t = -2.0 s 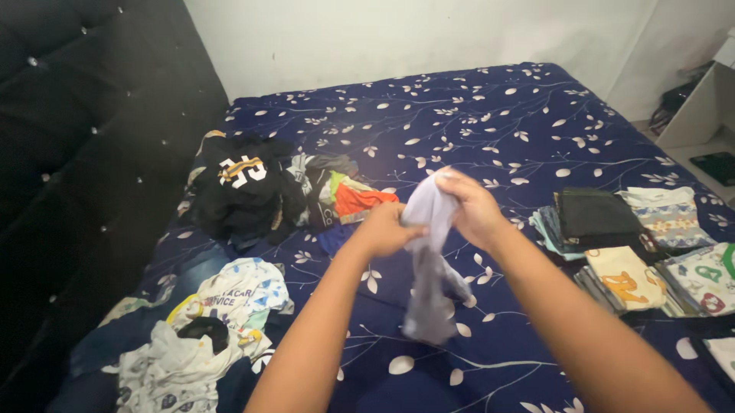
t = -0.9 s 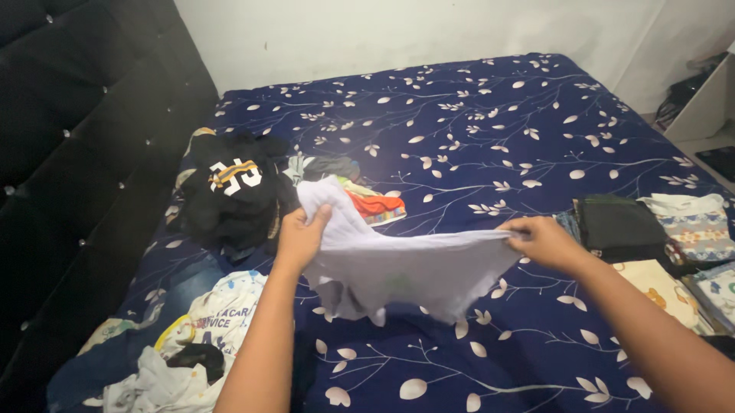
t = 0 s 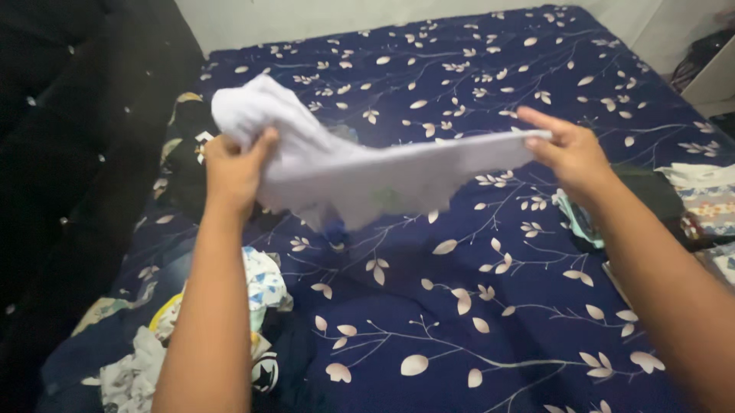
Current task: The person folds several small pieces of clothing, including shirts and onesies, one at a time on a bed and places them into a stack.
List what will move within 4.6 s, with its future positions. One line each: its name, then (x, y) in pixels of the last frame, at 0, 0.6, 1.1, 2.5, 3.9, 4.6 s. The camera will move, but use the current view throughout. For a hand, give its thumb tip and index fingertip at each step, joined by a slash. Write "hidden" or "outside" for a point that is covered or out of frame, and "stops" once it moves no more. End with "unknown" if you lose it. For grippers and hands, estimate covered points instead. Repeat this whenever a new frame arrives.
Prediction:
lavender T-shirt with green print: (367, 172) (411, 297) (409, 297) (409, 308) (399, 281) (411, 283)
left hand: (281, 139)/(274, 129) (364, 385)/(357, 378) (344, 286)/(333, 294) (365, 379)/(351, 366) (344, 343)/(319, 311) (338, 314)/(367, 325)
right hand: (527, 147)/(521, 121) (504, 352)/(490, 348) (440, 272)/(436, 257) (485, 370)/(476, 357) (409, 352)/(403, 320) (357, 289)/(375, 291)

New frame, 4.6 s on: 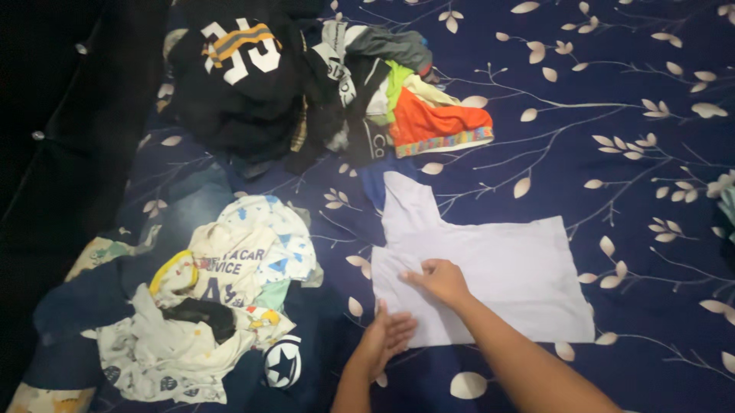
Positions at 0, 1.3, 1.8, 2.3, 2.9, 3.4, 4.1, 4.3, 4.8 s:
lavender T-shirt with green print: (477, 279) (480, 270) (474, 270) (479, 299) (490, 295) (475, 301) (438, 300) (422, 297) (423, 291)
left hand: (381, 302)/(411, 314) (405, 289)/(392, 272) (404, 212)/(380, 204) (393, 288)/(389, 294) (400, 293)/(385, 288) (435, 312)/(423, 268) (392, 296)/(396, 290) (401, 304)/(376, 283) (433, 307)/(395, 274)
right hand: (408, 276)/(428, 280) (453, 291)/(452, 263) (529, 233)/(533, 207) (580, 317)/(566, 304) (443, 284)/(445, 261) (527, 289)/(570, 266) (417, 328)/(420, 294) (443, 304)/(448, 276) (457, 294)/(471, 287)

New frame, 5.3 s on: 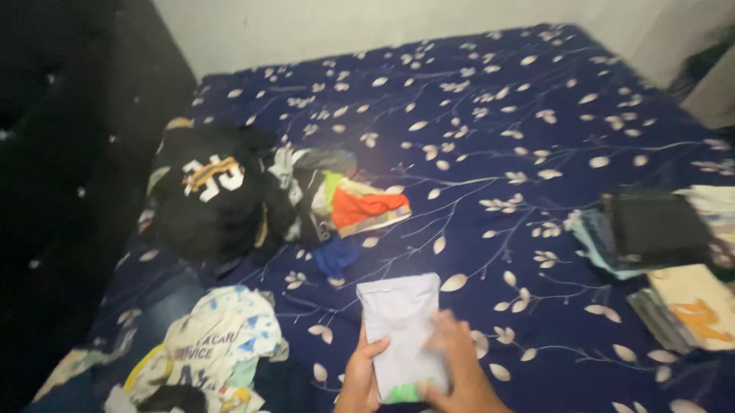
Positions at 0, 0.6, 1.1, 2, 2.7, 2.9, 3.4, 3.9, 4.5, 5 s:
lavender T-shirt with green print: (402, 335) (484, 347) (610, 313) outside outside (712, 236) (701, 220) stops
left hand: (387, 339)/(376, 304) (476, 350)/(444, 292) (605, 326)/(578, 261) outside outside/(726, 185) (702, 253)/(678, 206) (694, 200)/(665, 186) (579, 203)/(557, 193) (469, 243)/(461, 234) (425, 271)/(415, 261)
right hand: (419, 375)/(434, 322) (516, 357)/(520, 310) (651, 335)/(650, 286) outside outside outside outside (728, 204)/outside (648, 234)/(648, 207) (592, 237)/(587, 208)

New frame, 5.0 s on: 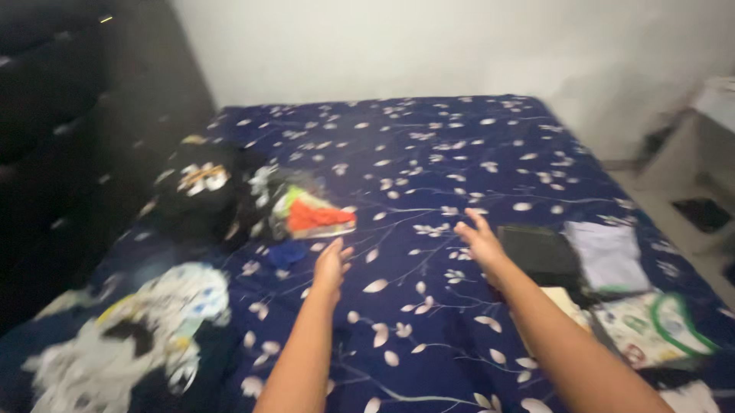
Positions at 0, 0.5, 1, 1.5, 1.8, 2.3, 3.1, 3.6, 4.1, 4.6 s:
navy T-shirt with white star logo: (209, 361) (209, 361) (237, 371) (251, 379) (256, 354) (352, 341) (324, 325) (338, 337) (348, 339) (364, 303)
left hand: (340, 242)/(341, 240) (259, 269)/(264, 264) (225, 324)/(218, 317) (234, 344)/(232, 347) (273, 300)/(278, 306) (303, 364)/(308, 351) (286, 351)/(284, 350) (330, 313)/(339, 292) (340, 332)/(353, 320) (356, 250)/(363, 239)
right hand: (458, 227)/(466, 211) (347, 237)/(351, 222) (246, 293)/(251, 276) (260, 326)/(271, 323) (271, 313)/(263, 313) (320, 271)/(305, 262) (403, 329)/(392, 311) (367, 331)/(377, 313) (363, 350)/(367, 328) (407, 338)/(421, 326)

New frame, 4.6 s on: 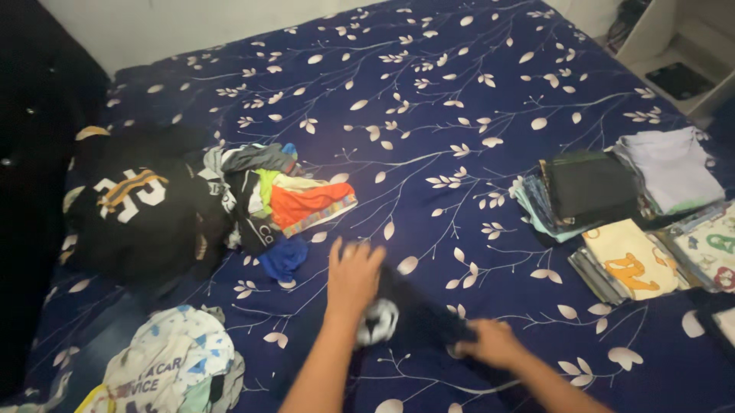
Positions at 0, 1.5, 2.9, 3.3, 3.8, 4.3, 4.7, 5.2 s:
navy T-shirt with white star logo: (396, 319) (377, 308) (364, 300) (364, 303) (378, 300) (380, 300) (373, 298) (375, 308)
left hand: (376, 267)/(382, 249) outside/(342, 396) (304, 384)/(285, 378) (296, 372)/(285, 372) (294, 341)/(329, 354) (322, 357)/(308, 351) (317, 354)/(296, 336) (302, 282)/(286, 285)
right hand: (458, 343)/(467, 321) (470, 330)/(455, 317) (418, 309)/(411, 286) (411, 290)/(415, 269) (330, 332)/(323, 322) (341, 323)/(351, 302) (337, 372)/(318, 345) (409, 254)/(405, 234)

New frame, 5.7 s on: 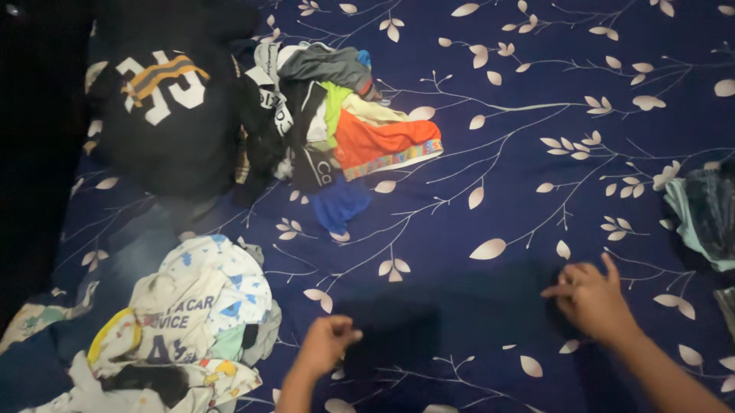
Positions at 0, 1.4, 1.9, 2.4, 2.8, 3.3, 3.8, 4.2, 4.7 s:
navy T-shirt with white star logo: (454, 315) (441, 285) (443, 279) (446, 275) (445, 273) (446, 302) (460, 307) (452, 306) (448, 306)
left hand: (361, 334)/(351, 340) (334, 231)/(307, 234) (339, 241)/(334, 244) (412, 284)/(409, 268) (362, 237)/(335, 219) (350, 300)/(337, 273) (370, 318)/(357, 316) (345, 300)/(338, 313) (342, 297)/(338, 310)
right hand: (558, 300)/(542, 292) (524, 215)/(530, 198) (526, 208)/(537, 194) (430, 315)/(411, 287) (509, 218)/(508, 191) (552, 267)/(539, 259) (420, 318)/(427, 287) (479, 268)/(501, 255) (538, 259)/(556, 257)

